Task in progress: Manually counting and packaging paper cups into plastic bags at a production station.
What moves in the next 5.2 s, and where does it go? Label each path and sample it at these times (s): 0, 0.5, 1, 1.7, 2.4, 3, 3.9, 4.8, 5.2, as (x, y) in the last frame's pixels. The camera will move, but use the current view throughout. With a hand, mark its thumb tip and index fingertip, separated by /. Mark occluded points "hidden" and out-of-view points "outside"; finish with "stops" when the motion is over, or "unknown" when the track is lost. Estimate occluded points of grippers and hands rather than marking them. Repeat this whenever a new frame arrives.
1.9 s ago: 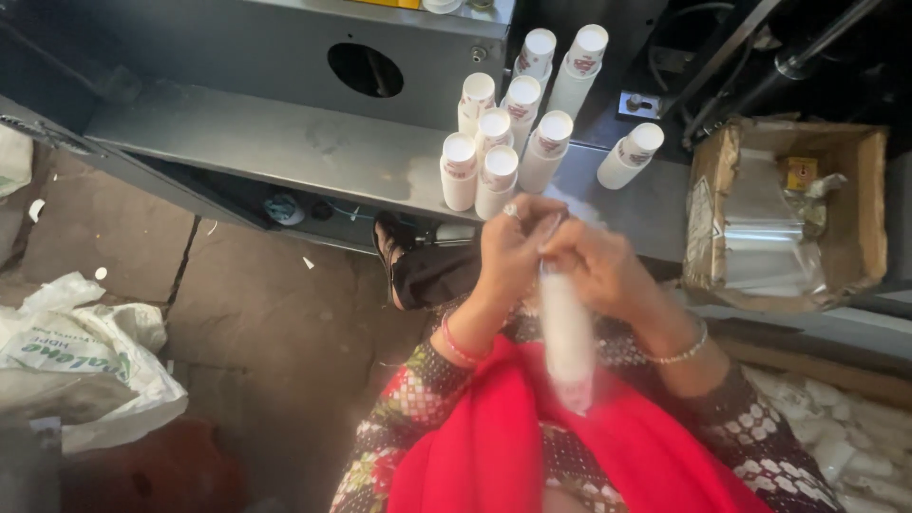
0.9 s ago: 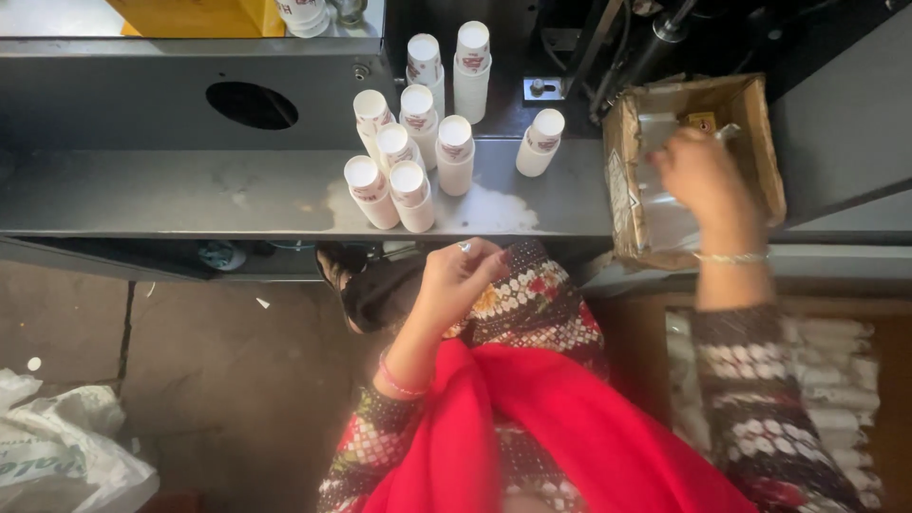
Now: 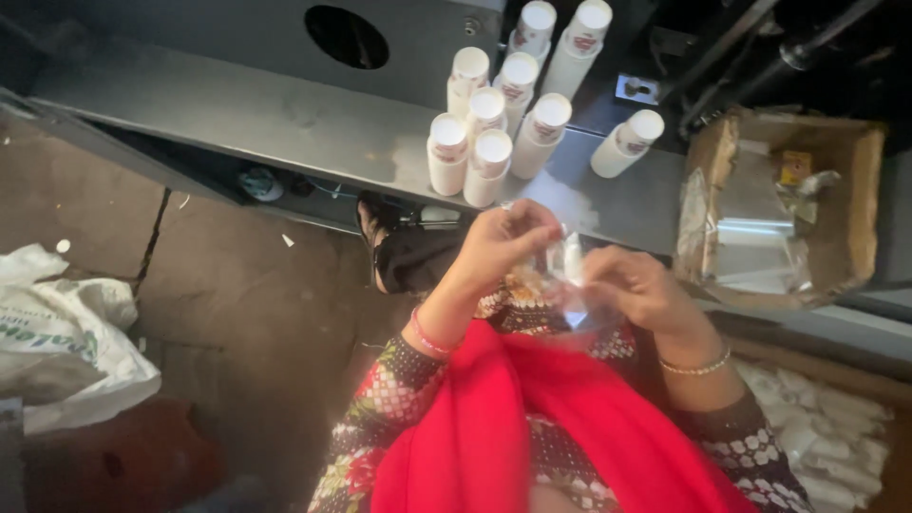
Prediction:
stack of white paper cups: (540, 137) (524, 176) (518, 177) (518, 177) (526, 247) (555, 318) hidden hidden hidden
clear plastic bag: (573, 289) (576, 323) (547, 281) (565, 269) (541, 258) (561, 318) hidden hidden hidden
left hand: (558, 239)/(560, 229) (539, 271)/(537, 268) (522, 244)/(534, 216) (542, 256)/(527, 254) (498, 223)/(500, 221) (567, 277)/(570, 256) outside (164, 444)/(151, 454) (207, 436)/(192, 440)
right hand: (592, 285)/(589, 284) (530, 172)/(547, 156) (544, 254)/(539, 246) (542, 218)/(545, 225) (528, 197)/(530, 189) (590, 223)/(604, 216) (687, 297)/(693, 289) (605, 281)/(602, 269) (717, 176)/(716, 183)

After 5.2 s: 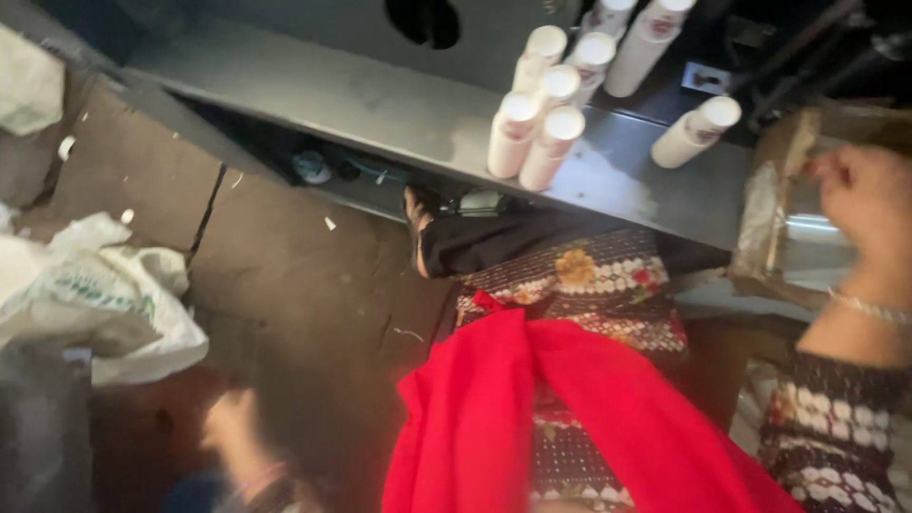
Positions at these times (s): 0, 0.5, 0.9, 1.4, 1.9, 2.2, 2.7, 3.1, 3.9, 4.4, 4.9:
stack of white paper cups: (644, 46) (644, 46) (644, 46) (644, 46) (639, 100) (600, 139) (600, 139) (600, 139) (607, 183) (613, 236) (595, 353)
clear plastic bag: hidden (840, 203) (788, 233) (630, 266) (604, 290) (616, 279) (628, 260) (617, 276) (602, 199) (606, 244) (595, 353)
left hand: (253, 391)/(238, 393) (519, 233)/(521, 229) (693, 188)/(681, 212) (618, 194)/(604, 214) (602, 265)/(596, 264) (611, 278)/(605, 267) (598, 219)/(602, 211) (623, 248)/(608, 247) (573, 181)/(574, 183) (594, 203)/(592, 195) (701, 254)/(719, 232)
right hand: (810, 177)/(806, 185) (855, 183)/(863, 186) (793, 240)/(796, 231) (678, 162)/(679, 170) (646, 92)/(676, 62) (626, 147)/(643, 118) (639, 231)/(632, 237) (609, 214)/(613, 216) (621, 174)/(616, 166) (642, 163)/(640, 157) (618, 353)/(612, 338)

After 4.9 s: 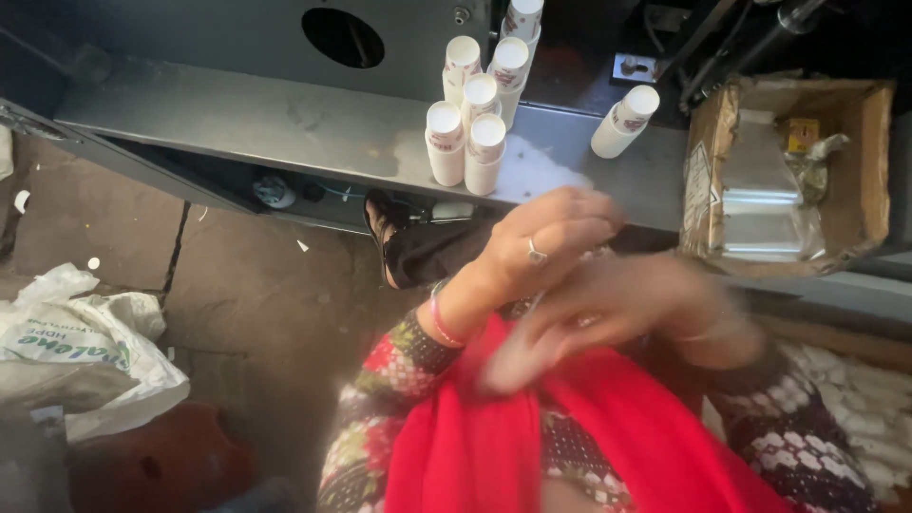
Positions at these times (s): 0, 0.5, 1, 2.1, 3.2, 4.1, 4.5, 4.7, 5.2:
stack of white paper cups: (524, 352) (512, 330) (539, 289) (542, 338) (528, 295) (558, 307) (546, 336) stops
clear plastic bag: (524, 352) (512, 330) (540, 293) (543, 341) (534, 303) (572, 316) (552, 340) stops
left hand: (599, 245)/(603, 225) (507, 335)/(509, 321) (533, 252)/(562, 258) (527, 297)/(529, 288) (512, 226)/(535, 224) (547, 271)/(540, 248) (535, 265)/(549, 262) (515, 286)/(525, 270) (524, 318)/(520, 313)
right hand: (550, 347)/(546, 333) (533, 332)/(528, 330) (554, 229)/(547, 220) (548, 283)/(540, 281) (563, 253)/(554, 239) (578, 236)/(586, 233) (572, 271)/(561, 255) (564, 294)/(551, 280) (554, 287)/(541, 275)

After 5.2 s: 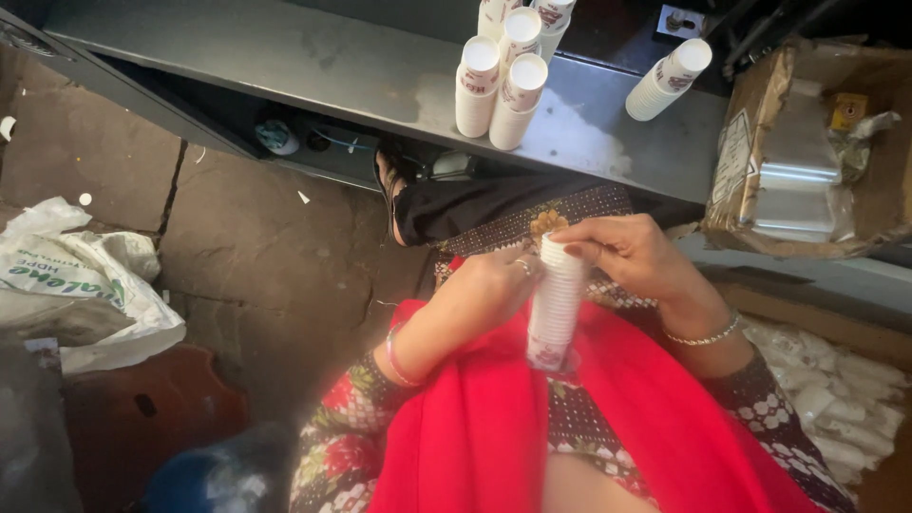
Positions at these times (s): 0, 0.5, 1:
clear plastic bag: (557, 308) (560, 303) (579, 288)
left hand: (536, 280)/(532, 275) (572, 239)/(575, 221) (605, 235)/(617, 212)
right hand: (570, 251)/(557, 237) (610, 266)/(582, 246) (606, 312)/(591, 311)

